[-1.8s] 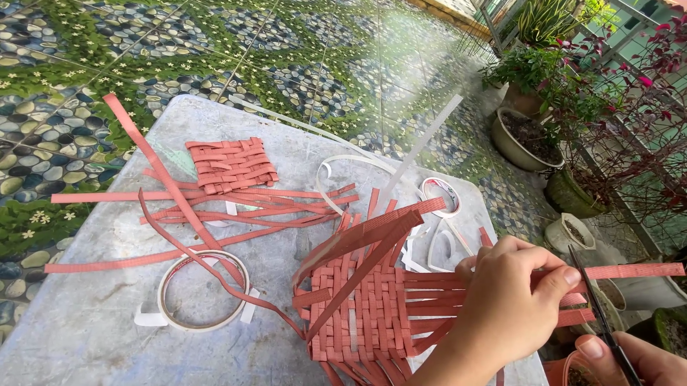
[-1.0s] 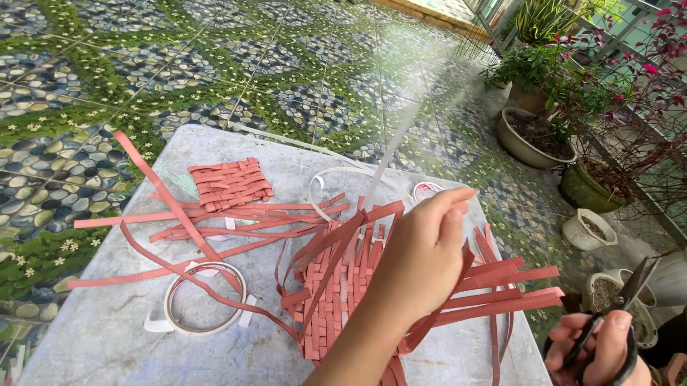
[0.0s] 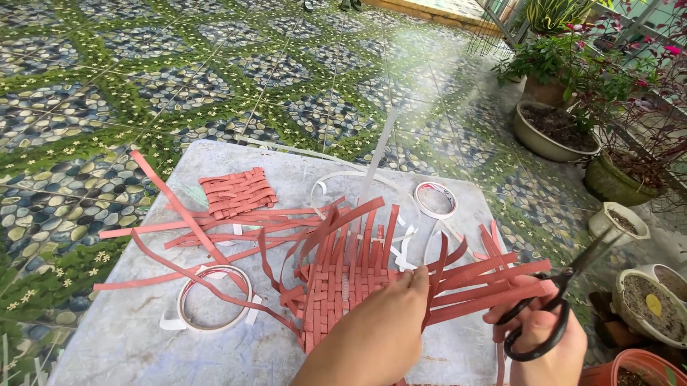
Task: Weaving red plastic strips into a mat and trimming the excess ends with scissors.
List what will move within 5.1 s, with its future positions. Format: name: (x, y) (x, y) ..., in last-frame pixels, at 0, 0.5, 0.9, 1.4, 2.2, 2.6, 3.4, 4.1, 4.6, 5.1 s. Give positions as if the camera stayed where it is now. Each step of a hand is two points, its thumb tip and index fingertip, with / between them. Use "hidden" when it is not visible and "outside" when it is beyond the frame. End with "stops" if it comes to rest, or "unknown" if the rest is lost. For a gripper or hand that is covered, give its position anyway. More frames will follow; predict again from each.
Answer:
black scissors: (558, 287) (551, 302) (582, 311) (522, 305) (518, 303) (541, 308) (526, 313) (486, 249) (450, 233) (466, 239)
large woven red mat with loose strip ends: (346, 295) (354, 290) (360, 314) (357, 316) (358, 314) (356, 317) (374, 313) (359, 316) (358, 317) (355, 327)
left hand: (397, 320)/(424, 268) (346, 336)/(363, 354) outside/(347, 330) (354, 365)/(353, 366) (361, 376)/(370, 370) outside/(347, 376) (384, 324)/(370, 275) (381, 305)/(386, 277) (385, 279)/(378, 226) (384, 272)/(396, 238)
right hand: (540, 307)/(507, 288) (548, 320)/(509, 307) (576, 330)/(529, 303) (499, 332)/(480, 300) (493, 330)/(481, 301) (535, 335)/(495, 299) (597, 379)/(493, 321) (467, 262)/(461, 261) (420, 257)/(425, 252) (440, 241)/(439, 254)

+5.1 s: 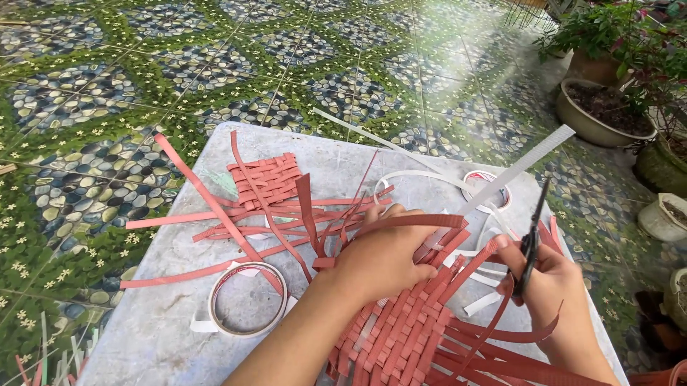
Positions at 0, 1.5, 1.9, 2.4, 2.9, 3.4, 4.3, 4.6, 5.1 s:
black scissors: (531, 238) (573, 249) (499, 246) (498, 251) (499, 253) (507, 254) (529, 306) stops
left hand: (434, 274)/(448, 235) (435, 289)/(439, 213) (439, 288)/(434, 236) (440, 287)/(424, 257) (448, 287)/(430, 269) (454, 289)/(439, 279) (457, 291)/(446, 273) (458, 293)/(448, 276) (458, 293)/(440, 280)
right hand: (499, 239)/(495, 252) (532, 273)/(532, 269) (464, 278)/(478, 280) (461, 276)/(472, 282) (460, 281)/(468, 280) (464, 285)/(477, 283) (523, 338)/(526, 334) (521, 334)/(542, 332) (520, 334)/(541, 342)

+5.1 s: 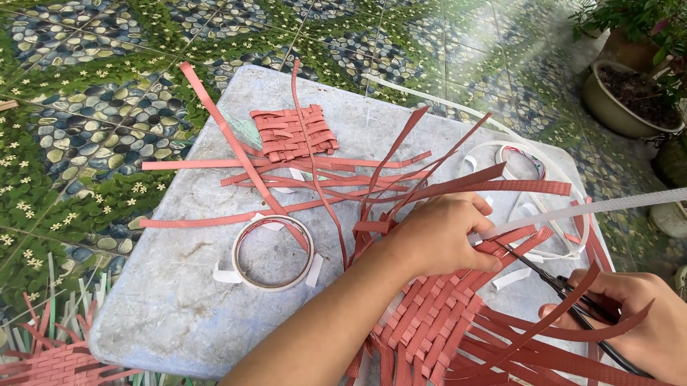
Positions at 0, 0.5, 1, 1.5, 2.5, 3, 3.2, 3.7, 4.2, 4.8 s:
black scissors: (562, 288) (564, 288) (567, 288) (572, 294) (556, 281) (542, 276) stops
left hand: (496, 267)/(475, 253) (497, 267)/(487, 247) (497, 269)/(474, 251) (491, 271)/(460, 250) (480, 254)/(469, 240) (478, 251)/(455, 237) (471, 252)/(459, 220) (464, 250)/(453, 198) (472, 239)/(469, 197) (470, 238)/(469, 199)
right hand: (547, 313)/(568, 323) (553, 313)/(546, 313) (559, 314)/(547, 313) (557, 315)/(598, 316) (533, 302)/(577, 313) (521, 299)/(574, 302) (522, 298)/(575, 304) (518, 293)/(575, 298) (518, 296)/(573, 300) (517, 290)/(570, 300)

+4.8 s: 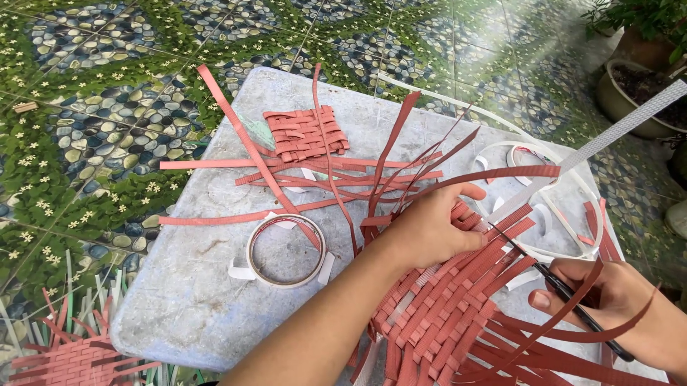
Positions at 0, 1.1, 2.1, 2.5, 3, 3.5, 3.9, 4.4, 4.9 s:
black scissors: (553, 280) (552, 278) (552, 280) (550, 280) (549, 275) (549, 274) (545, 273) (565, 266) (598, 241)
left hand: (483, 240)/(482, 201) (487, 237)/(488, 213) (487, 248)/(476, 201) (487, 247)/(478, 193) (489, 247)/(474, 199) (489, 247)/(473, 204) (487, 246)/(467, 208) (492, 251)/(476, 206) (487, 241)/(484, 205)
right hand: (531, 293)/(585, 304) (532, 296)/(593, 300) (531, 294)/(589, 307) (528, 291)/(586, 306) (523, 283)/(586, 300) (521, 280)/(588, 297) (518, 278)/(582, 299) (536, 267)/(605, 292) (553, 251)/(584, 298)

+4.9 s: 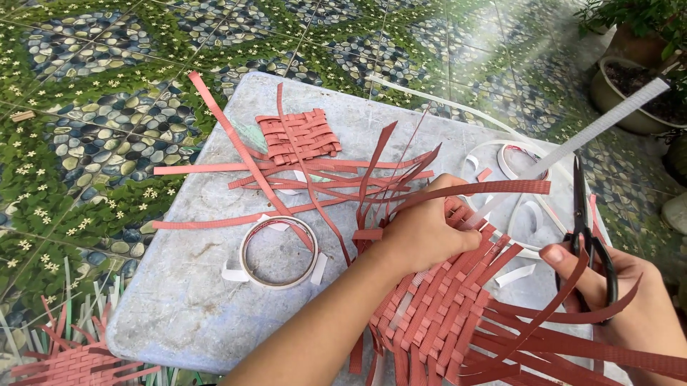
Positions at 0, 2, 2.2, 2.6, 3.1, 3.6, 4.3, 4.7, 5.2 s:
black scissors: (583, 236) (650, 307) (612, 295) (551, 321) (635, 340) (514, 243) (524, 245) (521, 246) (511, 255)
large woven red mat with loose strip ends: (427, 303) (430, 313) (430, 315) (423, 315) (472, 334) (413, 302) stops
right hand: (540, 247)/(570, 292) (590, 301)/(588, 318) (570, 295)/(558, 300) (514, 342)/(509, 332) (585, 351)/(598, 358) (478, 261)/(497, 260) (491, 253)/(500, 258) (493, 260)/(482, 251) (489, 269)/(475, 248)

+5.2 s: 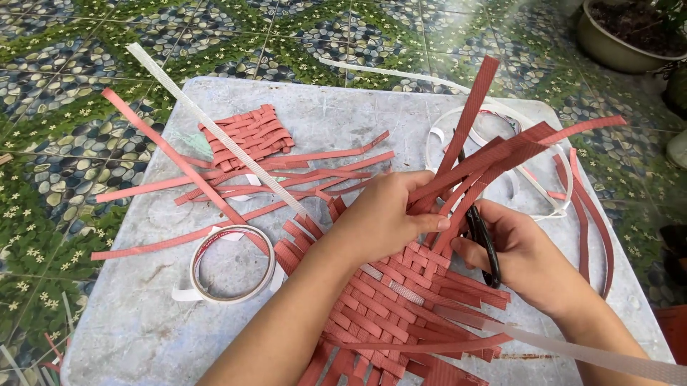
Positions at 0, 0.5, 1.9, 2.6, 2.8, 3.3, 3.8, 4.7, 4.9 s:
black scissors: (477, 225) (472, 218) (465, 226) (526, 193) (540, 182) (552, 189) (552, 194) (561, 201) (514, 199)
large woven red mat with loose strip ends: (384, 292) (383, 297) (389, 295) (393, 294) (391, 296) (411, 323) (399, 317) (388, 300) (385, 299)
short red plastic strip: hidden hidden (478, 156) (500, 171) (529, 154) (541, 151) (539, 157) (507, 202) (487, 212)
left hand: (447, 222)/(449, 202) (434, 210)/(432, 161) (465, 224)/(459, 213) (469, 223)/(467, 217) (459, 228)/(456, 214) (432, 199)/(446, 243) (483, 249)/(492, 220) (457, 217)/(450, 229) (450, 216)/(451, 227)
right hand: (455, 243)/(440, 223) (447, 250)/(453, 241) (449, 253)/(454, 245) (471, 215)/(483, 204) (483, 204)/(496, 200) (499, 208)/(505, 202) (505, 210)/(508, 204) (503, 220)/(514, 219) (470, 233)/(483, 212)

